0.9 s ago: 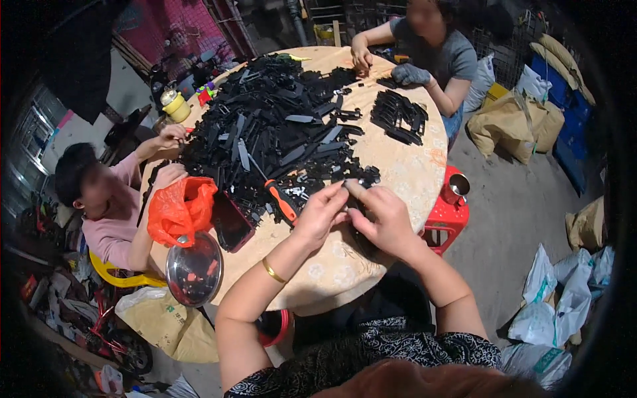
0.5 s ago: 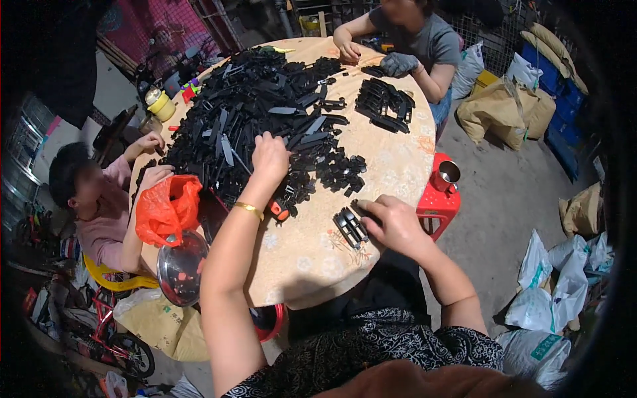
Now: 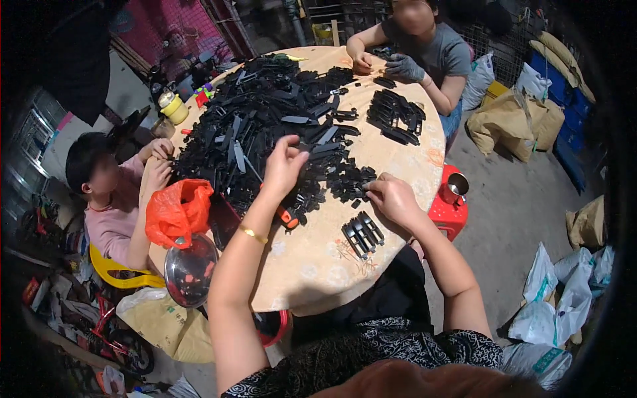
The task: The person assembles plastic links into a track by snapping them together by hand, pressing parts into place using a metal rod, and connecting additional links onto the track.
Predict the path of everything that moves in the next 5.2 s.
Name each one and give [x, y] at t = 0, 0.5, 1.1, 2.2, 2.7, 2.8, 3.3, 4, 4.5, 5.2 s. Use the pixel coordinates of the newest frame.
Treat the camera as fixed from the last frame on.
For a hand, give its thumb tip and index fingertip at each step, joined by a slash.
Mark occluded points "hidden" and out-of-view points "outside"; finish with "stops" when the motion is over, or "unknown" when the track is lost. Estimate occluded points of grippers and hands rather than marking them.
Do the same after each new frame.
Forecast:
long black plastic link: [298, 147] [319, 197] [334, 200] [351, 204] [378, 220] stops
long black plastic link: hidden hidden hidden hidden hidden hidden [277, 134] [329, 207] [328, 192] [321, 194]
small black plastic clip: hidden [364, 178] [339, 184] hidden hidden hidden hidden hidden hidden hidden
left hand: [306, 153]/[297, 137] [314, 182]/[323, 169] [333, 198]/[343, 195] [349, 197]/[357, 186] [292, 143]/[277, 136] [291, 142]/[278, 135] [272, 138]/[271, 132] [328, 208]/[327, 193] [326, 191]/[324, 179] [313, 176]/[316, 176]
right hand: [370, 194]/[370, 189] [369, 188]/[364, 181] [347, 190]/[343, 182] [353, 215]/[353, 184] [385, 222]/[384, 212] [379, 211]/[380, 204] [360, 198]/[368, 193] [373, 194]/[369, 187] [370, 183]/[364, 176] [332, 213]/[328, 204]

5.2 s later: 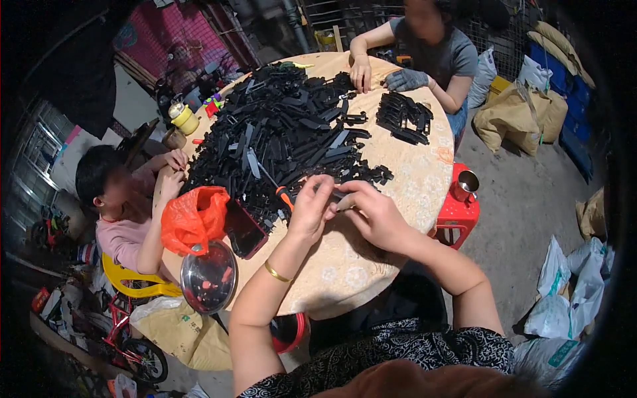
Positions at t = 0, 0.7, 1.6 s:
long black plastic link: [336, 197] [349, 205] [396, 188]
small black plastic clip: [363, 182] [349, 187] hidden
left hand: [328, 179]/[331, 180] [339, 192]/[350, 181] [357, 172]/[352, 158]
right hand: [348, 215]/[344, 206] [359, 194]/[357, 185] [401, 200]/[398, 177]

